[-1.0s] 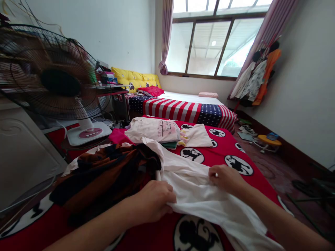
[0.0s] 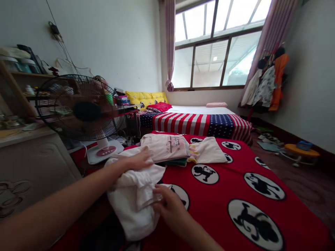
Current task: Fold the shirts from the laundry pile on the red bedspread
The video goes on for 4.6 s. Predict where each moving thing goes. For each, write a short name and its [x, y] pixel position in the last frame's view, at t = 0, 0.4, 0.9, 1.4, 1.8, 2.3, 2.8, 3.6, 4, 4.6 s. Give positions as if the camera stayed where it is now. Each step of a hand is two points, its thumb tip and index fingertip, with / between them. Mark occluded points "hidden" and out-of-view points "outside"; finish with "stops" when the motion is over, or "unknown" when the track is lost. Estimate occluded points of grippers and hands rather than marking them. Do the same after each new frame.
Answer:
plain white T-shirt: [135, 195] [138, 213] stops
pale pink printed shirt: [165, 146] [165, 146] [166, 146] [154, 160] [134, 182] [131, 194] stops
light grey shirt: hidden hidden hidden [175, 147] [175, 147] [176, 147] [163, 145] [140, 141] [150, 160] [150, 160]
right hand: [157, 208]/[152, 193] [164, 212]/[154, 200] [164, 209]/[156, 200] [164, 211]/[155, 203] [165, 204]/[160, 196] [165, 203]/[160, 199] [165, 205]/[160, 202] stops

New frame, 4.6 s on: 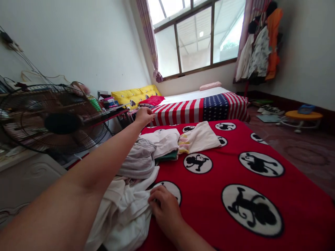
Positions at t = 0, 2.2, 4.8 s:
white T-shirt with blue lettering: [163, 142] [132, 156] [102, 156]
lilac plaid shirt: hidden [163, 141] [150, 158]
left hand: [157, 117]/[156, 117] [98, 128]/[94, 126] [135, 154]/[145, 147]
right hand: [154, 205]/[148, 206] [159, 197]/[158, 176] [146, 99]/[146, 100]

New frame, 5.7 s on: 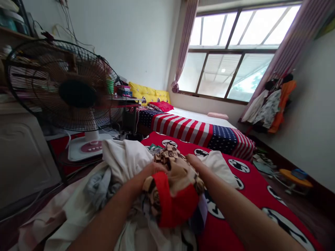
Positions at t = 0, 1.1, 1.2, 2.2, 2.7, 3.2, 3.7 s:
red, beige and brown patterned garment: [173, 185] [179, 196] [180, 192] [171, 208] [174, 212] stops
green shirt: [154, 149] [202, 164] [205, 165] [210, 175] [190, 171] [172, 168] [156, 165]
left hand: [170, 179]/[170, 177] [166, 202]/[177, 188] [169, 195]/[173, 191] [169, 166]/[169, 168] [166, 160]/[166, 159] [164, 158]/[158, 143] [154, 158]/[141, 134]

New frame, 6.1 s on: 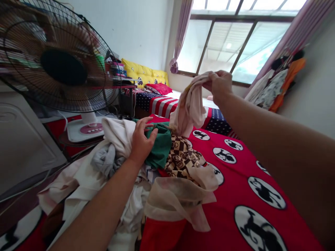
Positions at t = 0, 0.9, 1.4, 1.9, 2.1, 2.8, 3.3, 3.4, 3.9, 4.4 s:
lilac plaid shirt: hidden hidden hidden [181, 168] [181, 168] [181, 168] [181, 168] [181, 168] [192, 157] [171, 136]
red, beige and brown patterned garment: [178, 183] [178, 183] [178, 183] [178, 183] [185, 187] [182, 81] [176, 129] [181, 128] stops
green shirt: [159, 143] [159, 143] [159, 143] [159, 143] [159, 143] [156, 116] [158, 124] [158, 124] hidden hidden
cream shirt with yellow print: [189, 106] [201, 135] stops
left hand: [156, 129]/[154, 118] [164, 134]/[165, 125] [162, 134]/[163, 127] [172, 142]/[170, 138] [181, 179]/[184, 150] [179, 60]/[169, 51] [164, 137]/[160, 135] [169, 135]/[166, 133] [183, 130]/[183, 127] [163, 131]/[162, 126]

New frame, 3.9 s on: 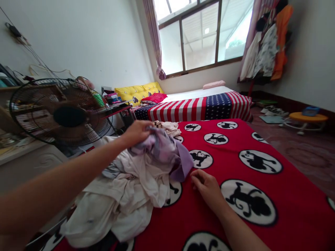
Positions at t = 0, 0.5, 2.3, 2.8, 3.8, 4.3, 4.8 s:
white T-shirt with blue lettering: [144, 174] [144, 174] [144, 174] [146, 172] [149, 161] [150, 156] [140, 168]
lilac plaid shirt: [163, 150] [155, 138] [154, 133] stops
left hand: [151, 131]/[154, 129] [148, 137]/[148, 133] [104, 177]/[118, 169] [135, 166]/[140, 156] unknown
right hand: [193, 176]/[191, 179] [192, 176]/[191, 178] [192, 178]/[191, 178] [192, 178]/[191, 179] [192, 178]/[191, 179] [192, 178]/[191, 178] [199, 169]/[197, 166]

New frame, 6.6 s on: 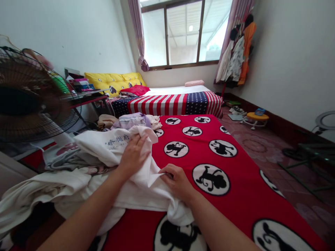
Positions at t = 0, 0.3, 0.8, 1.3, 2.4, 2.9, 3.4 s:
white T-shirt with blue lettering: [135, 166] [135, 166] [135, 168] [135, 169] [165, 156] [161, 166] [171, 177]
left hand: [148, 150]/[148, 136] [149, 157]/[151, 146] [150, 157]/[151, 147] [150, 157]/[151, 146] [157, 156]/[160, 142] [146, 147]/[145, 139] [164, 226]/[165, 204]
right hand: [162, 176]/[158, 176] [163, 176]/[158, 175] [164, 176]/[158, 175] [164, 176]/[158, 175] [206, 137]/[209, 126] [181, 161]/[188, 145] [205, 156]/[202, 155]

